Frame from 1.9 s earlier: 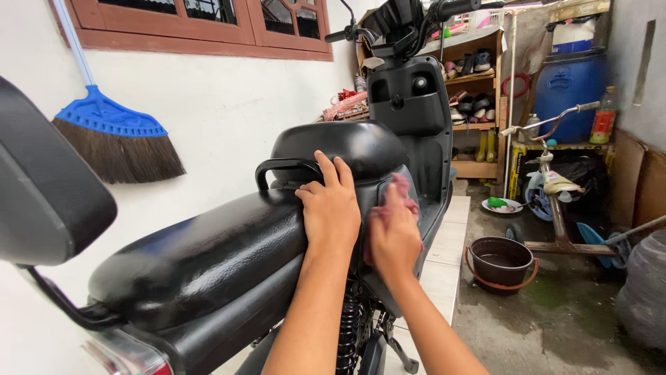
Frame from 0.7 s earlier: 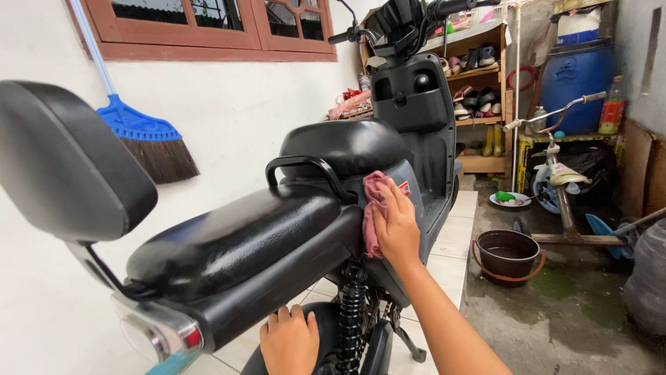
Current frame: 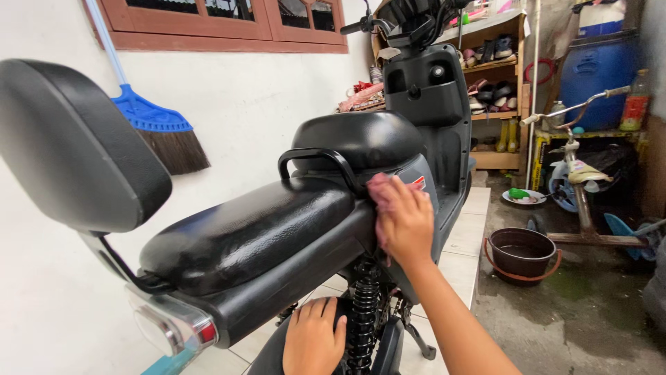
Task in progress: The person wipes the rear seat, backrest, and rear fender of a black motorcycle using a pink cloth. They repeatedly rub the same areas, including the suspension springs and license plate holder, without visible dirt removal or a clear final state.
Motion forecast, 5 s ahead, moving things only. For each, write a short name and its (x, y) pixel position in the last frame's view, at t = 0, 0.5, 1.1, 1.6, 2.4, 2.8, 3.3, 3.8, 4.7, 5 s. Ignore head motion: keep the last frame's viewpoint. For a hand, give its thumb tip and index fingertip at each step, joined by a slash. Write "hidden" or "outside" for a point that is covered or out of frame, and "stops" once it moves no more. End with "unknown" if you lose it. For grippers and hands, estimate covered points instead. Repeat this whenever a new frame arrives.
pink cloth: (387, 200) (352, 230) (388, 212) (395, 207) (387, 213) (387, 201) (388, 196) (387, 191) (390, 189) (391, 215)
left hand: (343, 319)/(332, 297) (345, 324)/(334, 321) stops
right hand: (383, 205)/(387, 184) (348, 239)/(351, 215) (386, 216)/(386, 190) (390, 215)/(393, 184) (384, 218)/(386, 189) (386, 208)/(389, 180) (386, 200)/(386, 175) (385, 191)/(386, 167) (387, 184)/(389, 161) (391, 218)/(388, 192)

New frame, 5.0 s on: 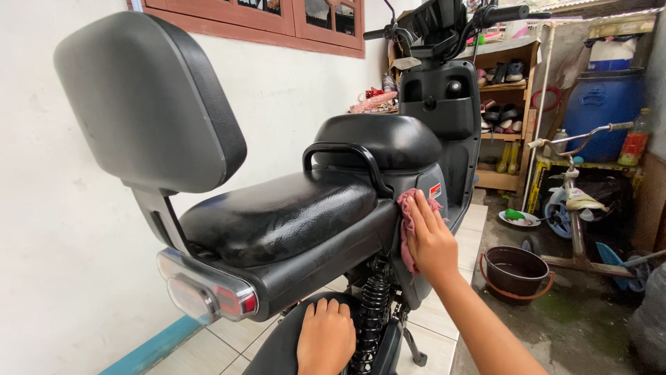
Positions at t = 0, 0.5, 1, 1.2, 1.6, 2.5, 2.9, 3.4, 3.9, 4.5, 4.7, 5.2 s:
pink cloth: (412, 219) (411, 225) (437, 207) (419, 195) (442, 205) (416, 218) (415, 216) (416, 208) (395, 286) (368, 335) (357, 323) (331, 336)
left hand: (351, 323)/(341, 320) (349, 322)/(340, 320) (349, 320)/(339, 319) (350, 322)/(340, 316) (350, 320)/(341, 314) (349, 320)/(342, 316) (350, 321)/(342, 318) (350, 321)/(344, 317) (353, 312)/(344, 315) (330, 291)/(328, 292) (299, 290)/(309, 291) (245, 323)/(276, 313)
right hand: (411, 222)/(411, 196) (409, 229)/(411, 204) (438, 181)/(439, 178) (426, 186)/(428, 172) (443, 180)/(443, 175) (410, 223)/(416, 196) (412, 213)/(426, 191) (410, 204)/(429, 183) (396, 281)/(406, 262) (362, 360)/(353, 332) (355, 331)/(352, 308) (336, 329)/(334, 316)

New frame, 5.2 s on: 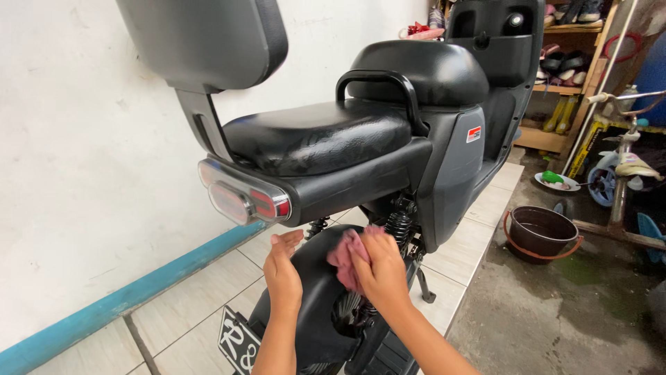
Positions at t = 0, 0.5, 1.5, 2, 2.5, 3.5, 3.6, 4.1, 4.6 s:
pink cloth: (350, 256) (316, 236) (335, 244) (341, 249) (333, 285) (394, 339) (390, 343) (390, 355) (386, 342)
left hand: (272, 237)/(300, 233) (300, 237)/(307, 222) (346, 258)/(328, 220) (320, 247)/(309, 215) (312, 245)/(315, 226) (373, 321)/(378, 286) (373, 326)/(381, 287) (371, 321)/(382, 285) (374, 320)/(383, 286)
right hand: (355, 251)/(354, 241) (312, 228)/(318, 225) (327, 240)/(327, 225) (320, 270)/(316, 246) (330, 288)/(326, 260) (384, 361)/(386, 331) (395, 362)/(389, 328) (386, 372)/(379, 349) (390, 354)/(385, 335)

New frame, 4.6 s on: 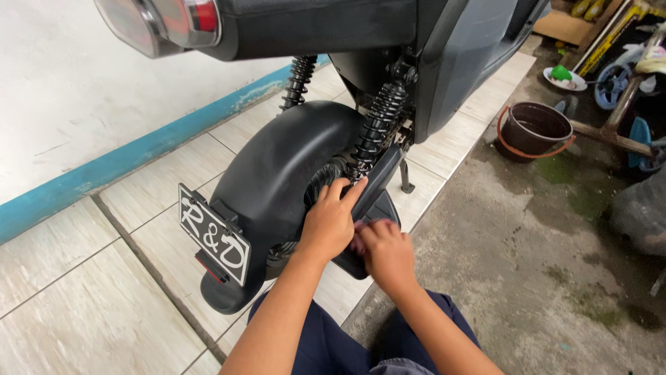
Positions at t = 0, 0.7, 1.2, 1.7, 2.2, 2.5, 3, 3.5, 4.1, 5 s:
pink cloth: (361, 237) (357, 255) (357, 249) (356, 243) (354, 229) (340, 238) (334, 244) (317, 235) (300, 228) (308, 237)
left hand: (350, 215)/(363, 179) (346, 206)/(364, 182) (354, 204)/(365, 183) (354, 192)/(361, 181) (344, 183)/(356, 183) (341, 180)/(347, 185) (338, 180)/(347, 188) (312, 170)/(322, 167) (249, 132)/(305, 141) (248, 141)/(302, 144)
right hand: (365, 248)/(361, 231) (361, 264)/(353, 250) (364, 261)/(350, 250) (343, 263)/(338, 258) (363, 240)/(349, 228) (327, 250)/(324, 242) (325, 264)/(318, 259) (312, 252)/(306, 237) (299, 243)/(289, 228) (305, 254)/(297, 246)

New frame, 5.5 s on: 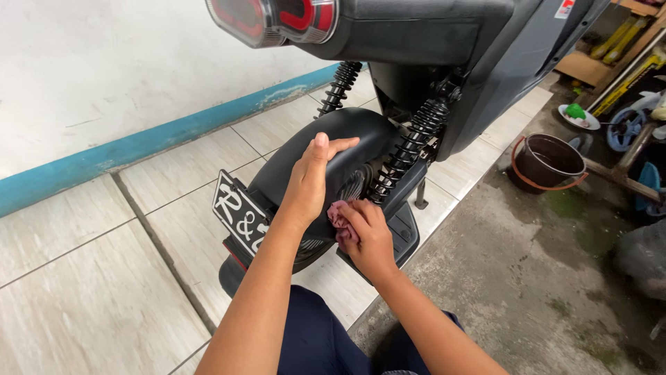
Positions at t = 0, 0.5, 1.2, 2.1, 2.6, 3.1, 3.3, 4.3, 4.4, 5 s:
pink cloth: (343, 221) (351, 188) (366, 171) (428, 170) (413, 190) (412, 200) (426, 182) (423, 165) (422, 178) (423, 174)
left hand: (318, 136)/(353, 143) (315, 134)/(352, 142) (359, 110)/(367, 123) (423, 145)/(410, 140) (422, 144)/(411, 137) (423, 150)/(415, 133) (422, 151)/(412, 138) stops
right hand: (346, 232)/(339, 203) (356, 188)/(360, 164) (366, 170)/(374, 156) (427, 157)/(426, 147) (407, 201)/(408, 178) (402, 204)/(409, 180) (424, 186)/(430, 164) (427, 159)/(427, 159) (418, 175)/(435, 162) (427, 170)/(428, 166)

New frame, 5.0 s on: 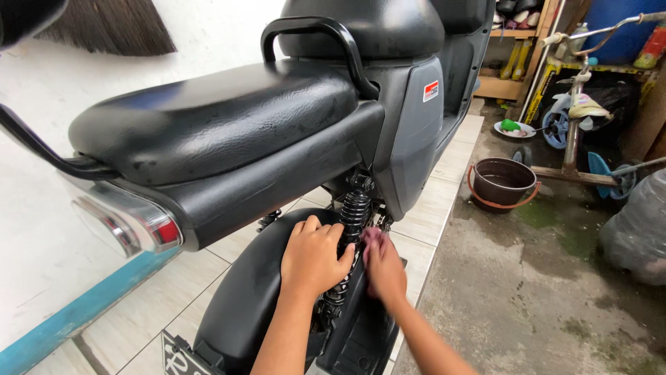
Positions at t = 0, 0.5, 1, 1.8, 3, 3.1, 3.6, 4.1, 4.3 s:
pink cloth: (373, 248) (374, 246) (369, 249) (369, 240) (370, 249) (377, 246) (366, 258) (366, 273) (362, 301)
right hand: (374, 245)/(376, 237) (369, 229)/(371, 224) (362, 248)/(378, 231) (361, 240)/(370, 234) (366, 246)/(380, 230) (373, 233)/(372, 233) (357, 259)/(381, 241) (353, 281)/(366, 250) (356, 319)/(355, 285)

